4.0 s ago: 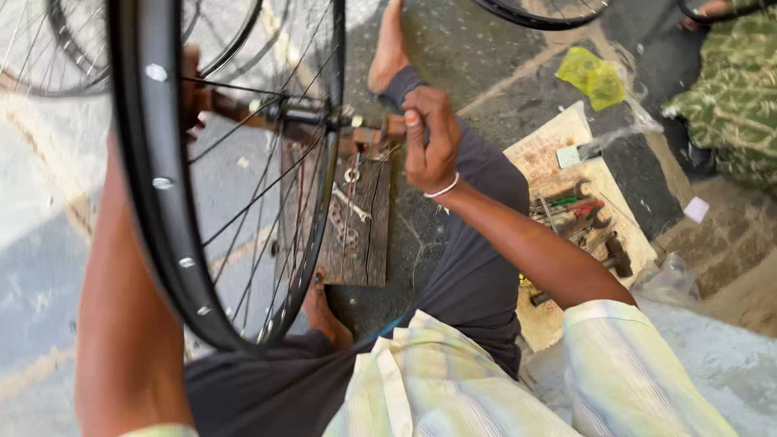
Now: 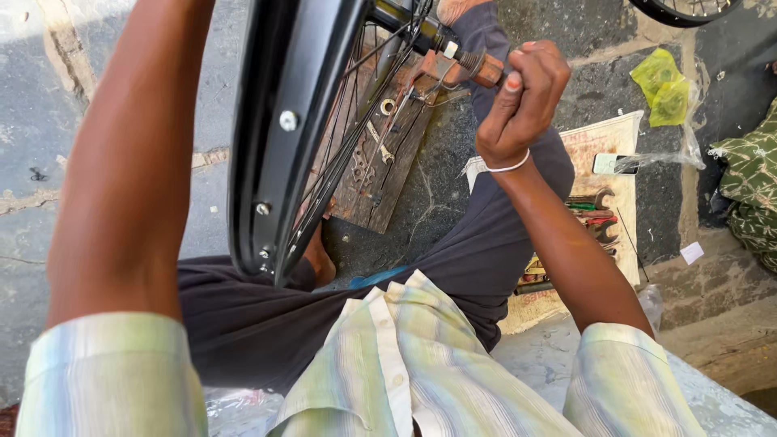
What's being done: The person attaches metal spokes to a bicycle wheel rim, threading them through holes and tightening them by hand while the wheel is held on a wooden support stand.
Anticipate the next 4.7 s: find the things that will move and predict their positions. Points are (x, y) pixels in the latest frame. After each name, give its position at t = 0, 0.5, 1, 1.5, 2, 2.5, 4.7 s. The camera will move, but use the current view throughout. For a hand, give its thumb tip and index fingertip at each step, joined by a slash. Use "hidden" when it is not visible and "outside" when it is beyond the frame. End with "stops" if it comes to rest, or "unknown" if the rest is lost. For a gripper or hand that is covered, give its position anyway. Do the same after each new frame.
black spoked bicycle wheel: (322, 97) (322, 97) (322, 97) (322, 97) (322, 97) (379, 85) hidden
rusty truing stand with wooden base: (379, 146) (365, 159) (373, 172) (355, 172) (362, 153) (390, 152) (351, 168)
right hand: (517, 82)/(517, 64) (501, 46)/(489, 61) (487, 107)/(492, 85) (511, 41)/outside (394, 190)/(429, 153) (280, 255)/(369, 134) unknown

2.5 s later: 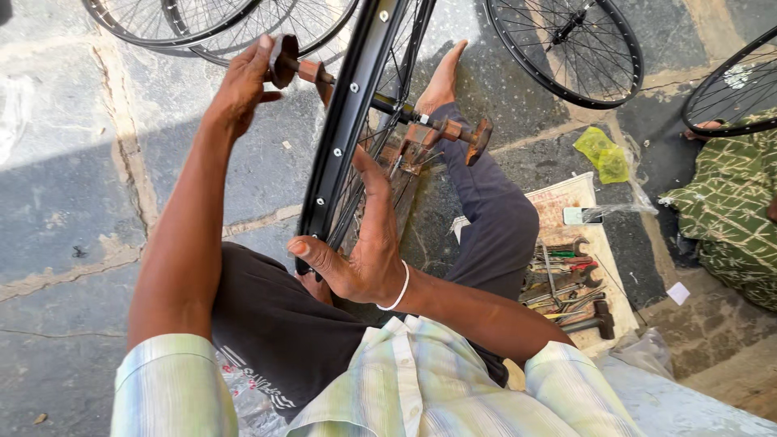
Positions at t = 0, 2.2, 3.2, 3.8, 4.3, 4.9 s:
black spoked bicycle wheel: (368, 115) hidden hidden outside stops
rusty truing stand with wooden base: (382, 188) (350, 208) (350, 208) (350, 208) (350, 208) (358, 210)
left hand: (254, 29)/(283, 70) (183, 148)/(169, 149) (146, 235)/(130, 241) (179, 203)/(165, 209) outside/(283, 32) outside/(277, 19)

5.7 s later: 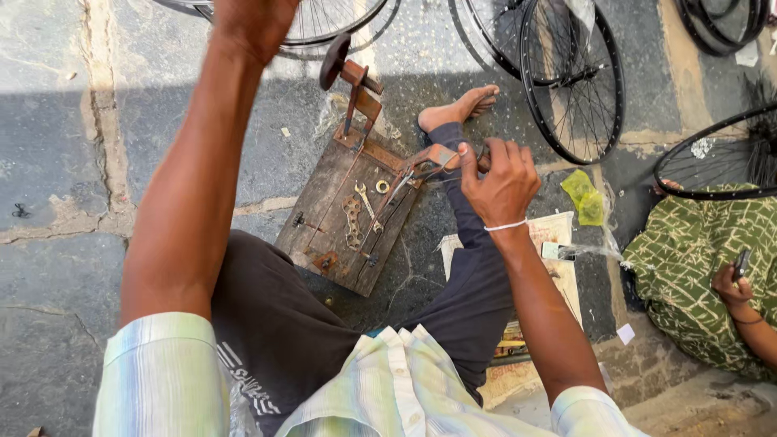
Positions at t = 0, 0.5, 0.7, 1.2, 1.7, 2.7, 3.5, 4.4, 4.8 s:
black spoked bicycle wheel: (185, 5) (185, 5) (185, 5) outside outside outside (233, 274) (346, 178) (353, 184)
rusty truing stand with wooden base: (352, 209) (343, 223) stops
right hand: (461, 138)/(484, 137) (482, 155)/(495, 137) (489, 218)/(507, 202) (478, 240)/(499, 228) (471, 248)/(490, 239) (475, 242)/(487, 233) (471, 247)/(480, 237) (475, 244)/(484, 236) (493, 204)/(500, 177)

